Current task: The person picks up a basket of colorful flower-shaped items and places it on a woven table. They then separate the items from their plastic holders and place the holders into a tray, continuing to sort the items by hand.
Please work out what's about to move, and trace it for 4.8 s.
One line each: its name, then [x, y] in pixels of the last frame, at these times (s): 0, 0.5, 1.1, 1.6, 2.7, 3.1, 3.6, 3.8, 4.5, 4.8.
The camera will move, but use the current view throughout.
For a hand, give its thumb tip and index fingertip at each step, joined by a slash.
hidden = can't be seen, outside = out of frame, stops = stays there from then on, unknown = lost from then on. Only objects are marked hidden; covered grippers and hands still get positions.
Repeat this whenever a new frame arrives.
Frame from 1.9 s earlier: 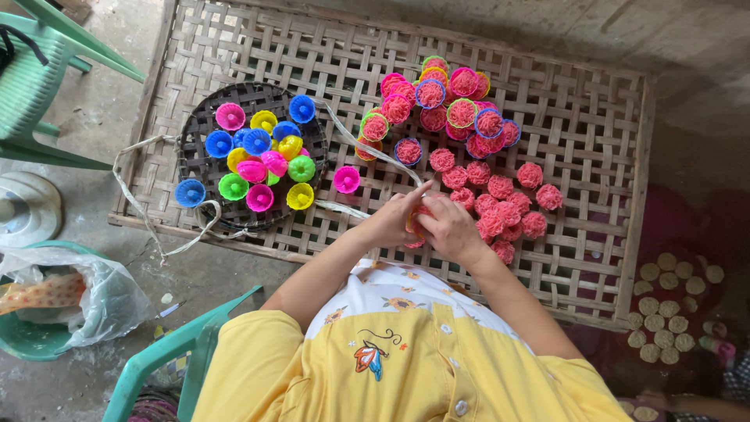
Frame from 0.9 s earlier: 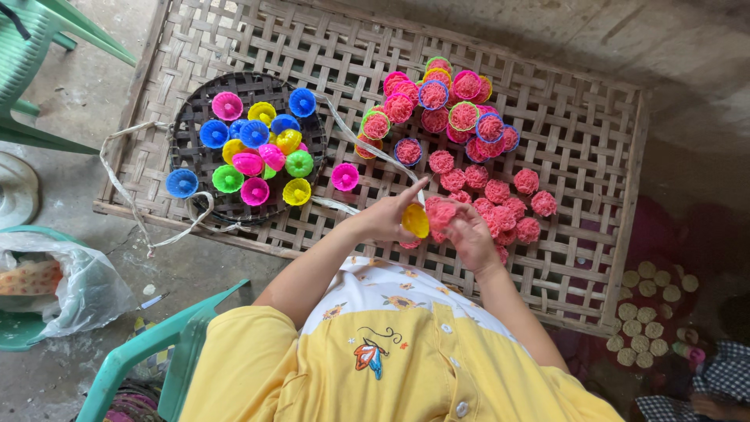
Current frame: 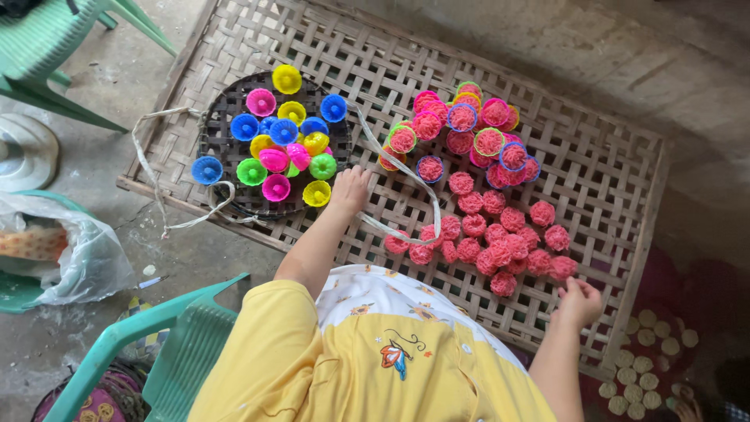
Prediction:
pink plastic mold: [363, 188] [363, 192] [319, 147] [334, 154] stops
green plastic mold: [402, 140] [402, 140] [402, 140] [415, 150] [415, 240] [419, 241] [412, 218] [414, 219] [411, 197] [420, 209]
pink flower-shaped piece: [402, 140] [402, 140] [402, 140] [416, 150] [423, 241] [464, 230] hidden hidden hidden hidden
pink flower-shaped piece: hidden hidden hidden hidden [402, 238] [410, 233] [420, 227] [417, 233] [407, 225] [407, 234]
left hand: [365, 180]/[372, 167] [364, 210]/[376, 179] [351, 172]/[332, 124] [424, 176]/[420, 134] [411, 264]/[427, 224] [405, 258]/[417, 227] [401, 229]/[413, 205] [403, 220]/[416, 207] [395, 187]/[419, 201] [411, 197]/[426, 215]
right hand: [570, 272]/[578, 275] [569, 278]/[575, 274] [575, 288]/[577, 284] [561, 288]/[563, 283] [420, 253]/[418, 240] [466, 234]/[463, 222] [435, 223]/[435, 203] [417, 237]/[422, 211] [418, 247]/[420, 224] [415, 249]/[409, 239]

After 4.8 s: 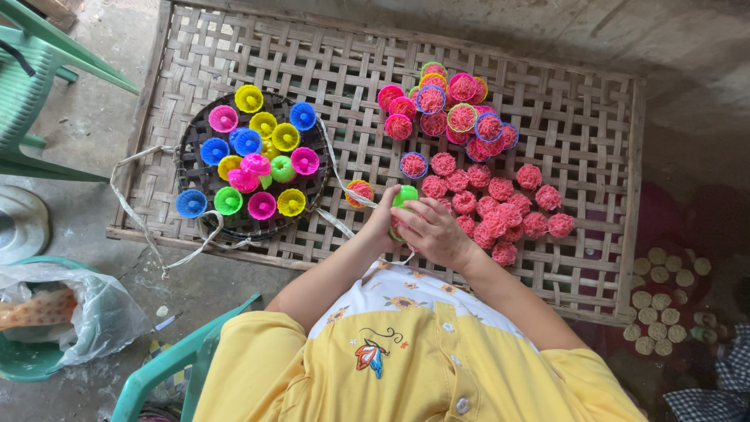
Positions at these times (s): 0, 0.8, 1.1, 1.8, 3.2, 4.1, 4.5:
green plastic mold: [404, 196] [412, 216] [402, 205] [280, 159] stops
green plastic mold: [396, 230] [398, 236] [397, 227] [278, 189] stops
pink flower-shaped piece: [397, 223] [403, 234] [427, 218] [420, 201] hidden hidden hidden
yellow plastic mold: [359, 193] [359, 193] [359, 193] [367, 193] [395, 215] [362, 207] [328, 208]
pink flower-shaped piece: [360, 192] [360, 192] [360, 192] hidden [404, 210] [365, 186] [365, 186]
white basket strap: [409, 252] [409, 252] [409, 252] [409, 252] [409, 252] [415, 200] [413, 189]
left hand: [395, 186]/[414, 201] [409, 199]/[427, 217] [394, 193]/[412, 210] [374, 192]/[362, 158] [403, 236]/[400, 171] [382, 221]/[359, 184] [298, 211]/[257, 187]
right hand: [407, 236]/[399, 227] [412, 243]/[407, 235] [443, 219]/[439, 212] [432, 202]/[428, 192] [422, 211]/[416, 204] [433, 206]/[427, 195] [425, 191]/[413, 165]

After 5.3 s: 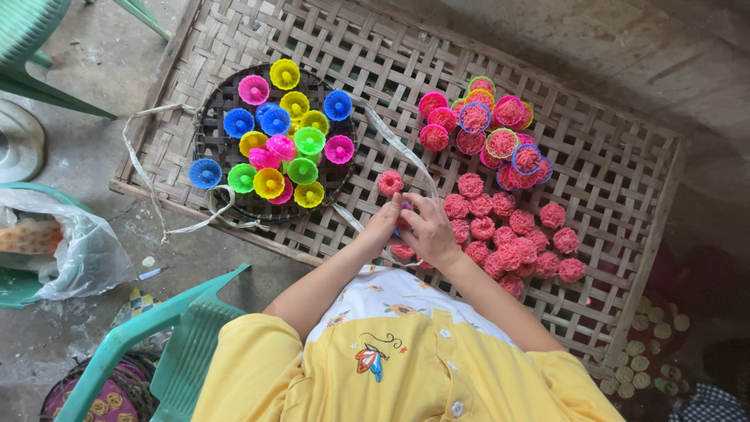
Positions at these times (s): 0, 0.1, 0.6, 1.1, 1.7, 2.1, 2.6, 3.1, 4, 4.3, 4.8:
blue plastic mold: [402, 217] [402, 218] [344, 201] [221, 149] stops
white basket strap: [432, 190] [432, 190] [432, 190] [436, 203] [335, 193] [258, 204] [292, 179] [268, 202] stops
pink plastic mold: [434, 137] [434, 137] [434, 137] [434, 137] [434, 142] [438, 128] [419, 163] [404, 204] [388, 198] [396, 199] [392, 205]
pink flower-shaped piece: [434, 137] [434, 137] [434, 137] [434, 137] [434, 142] [430, 152] [424, 165] [406, 206] [415, 200] hidden hidden
pink flower-shaped piece: hidden hidden hidden hidden hidden hidden hidden hidden [388, 198] [403, 205] [401, 206]
left hand: [394, 194]/[410, 204] [395, 195]/[409, 206] [335, 177]/[338, 184] [296, 144]/[256, 131] [320, 206]/[315, 191] [222, 244]/[211, 232] [294, 187]/[285, 171] [397, 188]/[405, 183] [368, 166]/[396, 172] [379, 174]/[399, 176] [386, 182]/[396, 185]
right hand: [402, 230]/[402, 212] [402, 228]/[402, 214] [419, 223]/[426, 210] [427, 213]/[425, 204] [430, 169]/[432, 145] [427, 151]/[419, 135] [416, 180]/[421, 148] [410, 217]/[416, 187] [426, 180]/[424, 172] [401, 204]/[398, 190] [410, 200]/[409, 194]

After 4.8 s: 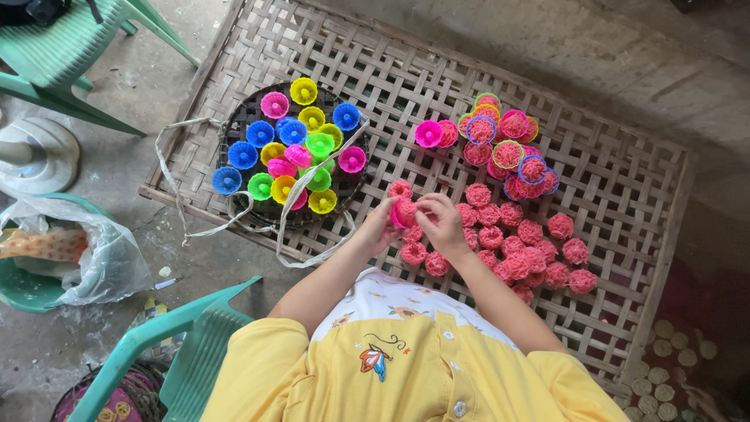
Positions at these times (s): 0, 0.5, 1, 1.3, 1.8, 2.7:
pink plastic mold: [400, 215] [342, 185] stops
pink flower-shaped piece: [408, 212] [453, 197] [444, 194] stops
pink plastic mold: [429, 134] [429, 134] [422, 141] [406, 161] [398, 187] [365, 201]
pink plastic mold: [445, 134] [445, 134] [420, 166] [405, 186] [382, 216] [375, 209]
pink flower-shaped piece: [446, 132] [446, 132] [422, 164] [408, 181] [385, 209] [394, 219]
left hand: [395, 196]/[405, 200] [351, 199]/[341, 177] [356, 216]/[357, 191] [407, 226]/[384, 187] [386, 222]/[383, 205] [389, 209]/[380, 193]
right hand: [418, 214]/[417, 207] [451, 203]/[454, 194] [429, 171]/[418, 138] [404, 195]/[412, 168] [407, 198]/[402, 196] [397, 201]/[389, 202]

